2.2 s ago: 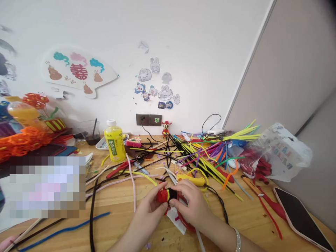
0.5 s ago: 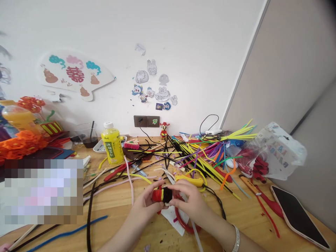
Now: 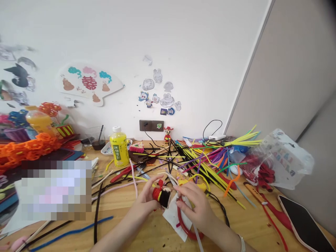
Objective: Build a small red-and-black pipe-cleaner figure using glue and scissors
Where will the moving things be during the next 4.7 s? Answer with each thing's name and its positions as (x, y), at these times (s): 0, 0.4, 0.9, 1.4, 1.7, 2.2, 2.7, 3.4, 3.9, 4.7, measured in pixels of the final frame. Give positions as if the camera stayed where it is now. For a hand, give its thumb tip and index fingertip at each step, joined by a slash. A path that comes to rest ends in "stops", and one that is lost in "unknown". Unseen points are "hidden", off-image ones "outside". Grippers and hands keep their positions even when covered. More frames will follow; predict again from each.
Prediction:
red-and-black pipe-cleaner figure head: (162, 195) (163, 192) (168, 192) (169, 192) (169, 191) (170, 197) (167, 197) (166, 192) stops
left hand: (162, 207)/(164, 179) (161, 198)/(163, 186) (167, 195)/(169, 183) (167, 196)/(169, 187) (171, 206)/(173, 193) (171, 211)/(170, 187) (171, 203)/(163, 199) (168, 199)/(165, 183) (166, 196)/(165, 183) (169, 197)/(165, 195)
right hand: (178, 201)/(172, 189) (172, 209)/(168, 193) (175, 197)/(170, 197) (176, 192)/(172, 198) (177, 191)/(173, 190) (174, 196)/(170, 204) (174, 201)/(171, 204) (177, 201)/(172, 188) (175, 196)/(174, 190) (174, 198)/(173, 193)

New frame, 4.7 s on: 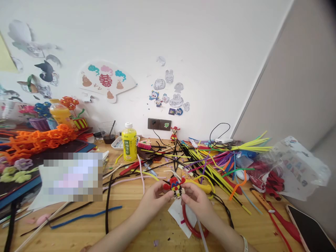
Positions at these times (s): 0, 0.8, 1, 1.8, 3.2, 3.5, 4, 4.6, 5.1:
red-and-black pipe-cleaner figure head: (175, 187) (175, 194) (175, 193) (181, 207) (137, 173) (139, 173) (137, 172) (137, 172) (132, 177)
yellow pipe cleaner: (152, 176) (152, 176) (152, 176) (152, 176) (152, 176) (152, 176) (152, 176) (163, 193) (159, 179)
left hand: (176, 193)/(172, 191) (181, 202)/(177, 193) (180, 202)/(177, 191) (182, 210)/(182, 202) (130, 167)/(133, 164) (134, 168)/(138, 170) (167, 199)/(173, 204) (159, 189)/(160, 195) (149, 184)/(155, 182)
right hand: (181, 194)/(180, 190) (187, 192)/(185, 197) (217, 172)/(214, 178) (186, 202)/(187, 206) (196, 178)/(195, 182) (201, 175)/(204, 187) (202, 176)/(200, 176) (209, 180)/(204, 183) (216, 172)/(211, 169)

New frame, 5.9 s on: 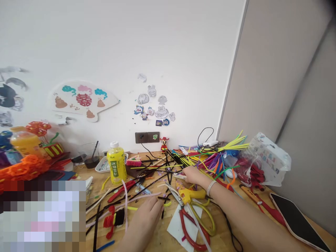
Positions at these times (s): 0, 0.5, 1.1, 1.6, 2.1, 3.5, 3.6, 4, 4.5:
yellow pipe cleaner: (166, 204) (163, 202) (155, 203) (157, 205) (157, 205) (150, 201) (150, 201) (154, 202) (154, 205)
cream-colored lighter: (181, 176) (181, 168) (163, 202) (164, 205) (165, 205) (186, 199) (201, 200) (250, 196) (242, 197)
left hand: (160, 209)/(163, 210) (160, 206)/(163, 207) (163, 204)/(164, 211) (166, 204)/(163, 215) (167, 203)/(164, 213) (158, 201)/(157, 213) (157, 200)/(154, 216) (161, 202)/(158, 210) (161, 202)/(157, 215)
right hand: (182, 178)/(182, 174) (187, 169)/(186, 172) (166, 210)/(167, 209) (165, 216)/(165, 215) (167, 217)/(165, 214) (188, 204)/(181, 211) (201, 202)/(195, 211) (250, 198)/(253, 202) (246, 188)/(248, 189)

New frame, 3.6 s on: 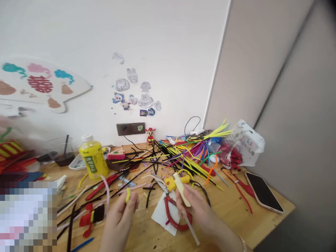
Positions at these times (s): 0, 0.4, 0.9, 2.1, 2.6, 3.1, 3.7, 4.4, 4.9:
yellow pipe cleaner: (128, 195) (134, 196) (134, 198) (140, 200) hidden hidden (87, 181) (138, 188) (149, 193)
cream-colored lighter: (181, 189) (230, 178) (223, 180) stops
translucent yellow lighter: hidden hidden hidden hidden hidden (57, 191) (107, 166) (166, 171) (164, 178)
left hand: (137, 194)/(135, 209) (143, 194)/(141, 202) (143, 194)/(140, 207) (143, 196)/(144, 208) (109, 189)/(115, 187) (71, 201)/(66, 199) (97, 174)/(100, 174) (141, 191)/(146, 187) (143, 200)/(148, 196)
right hand: (184, 190)/(178, 199) (229, 179)/(232, 183) (227, 171)/(228, 172) (226, 170)/(226, 172) unknown

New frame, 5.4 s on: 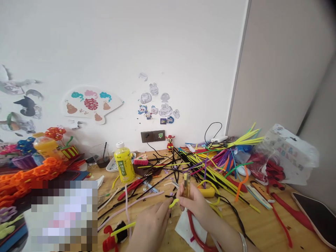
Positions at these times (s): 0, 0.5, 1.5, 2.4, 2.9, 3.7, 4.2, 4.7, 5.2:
yellow pipe cleaner: (173, 203) (175, 203) (173, 201) (169, 188) (176, 196) (171, 193) (174, 196) (175, 203) (174, 209)
translucent yellow lighter: (187, 185) (190, 186) (191, 194) (191, 181) (191, 187) (188, 187) (188, 187) (188, 190) (186, 195)
left hand: (167, 209)/(172, 204) (165, 210)/(170, 209) (167, 205)/(171, 214) (164, 198)/(165, 208) (169, 205)/(170, 217) (164, 199)/(164, 211) (169, 203)/(169, 216) (173, 206)/(172, 219) (169, 204)/(168, 218)
right hand: (177, 197)/(182, 193) (179, 192)/(185, 193) (179, 197)/(182, 197) (187, 181)/(186, 185) (182, 185)/(182, 187) (179, 191)/(179, 192) (179, 188)/(181, 192) (181, 192)/(181, 196) (177, 203)/(182, 208)

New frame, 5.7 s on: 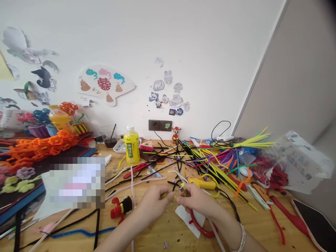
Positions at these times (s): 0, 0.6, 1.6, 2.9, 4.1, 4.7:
red-and-black pipe-cleaner figure head: (121, 209) (121, 209) (121, 209) (121, 209) hidden (161, 190)
yellow pipe cleaner: (176, 195) (175, 196) (176, 198) (173, 182) (185, 175) (171, 186)
translucent yellow lighter: (184, 190) (186, 186) (181, 189) (185, 186) (198, 183) (183, 197)
left hand: (174, 192)/(171, 204) (173, 189)/(170, 200) (171, 198)/(171, 209) (173, 183)/(172, 187) unknown
right hand: (175, 199)/(180, 198) (177, 197)/(180, 198) (178, 200)/(178, 201) (172, 192)/(173, 187) (187, 179)/(184, 180) (189, 195)/(176, 191)

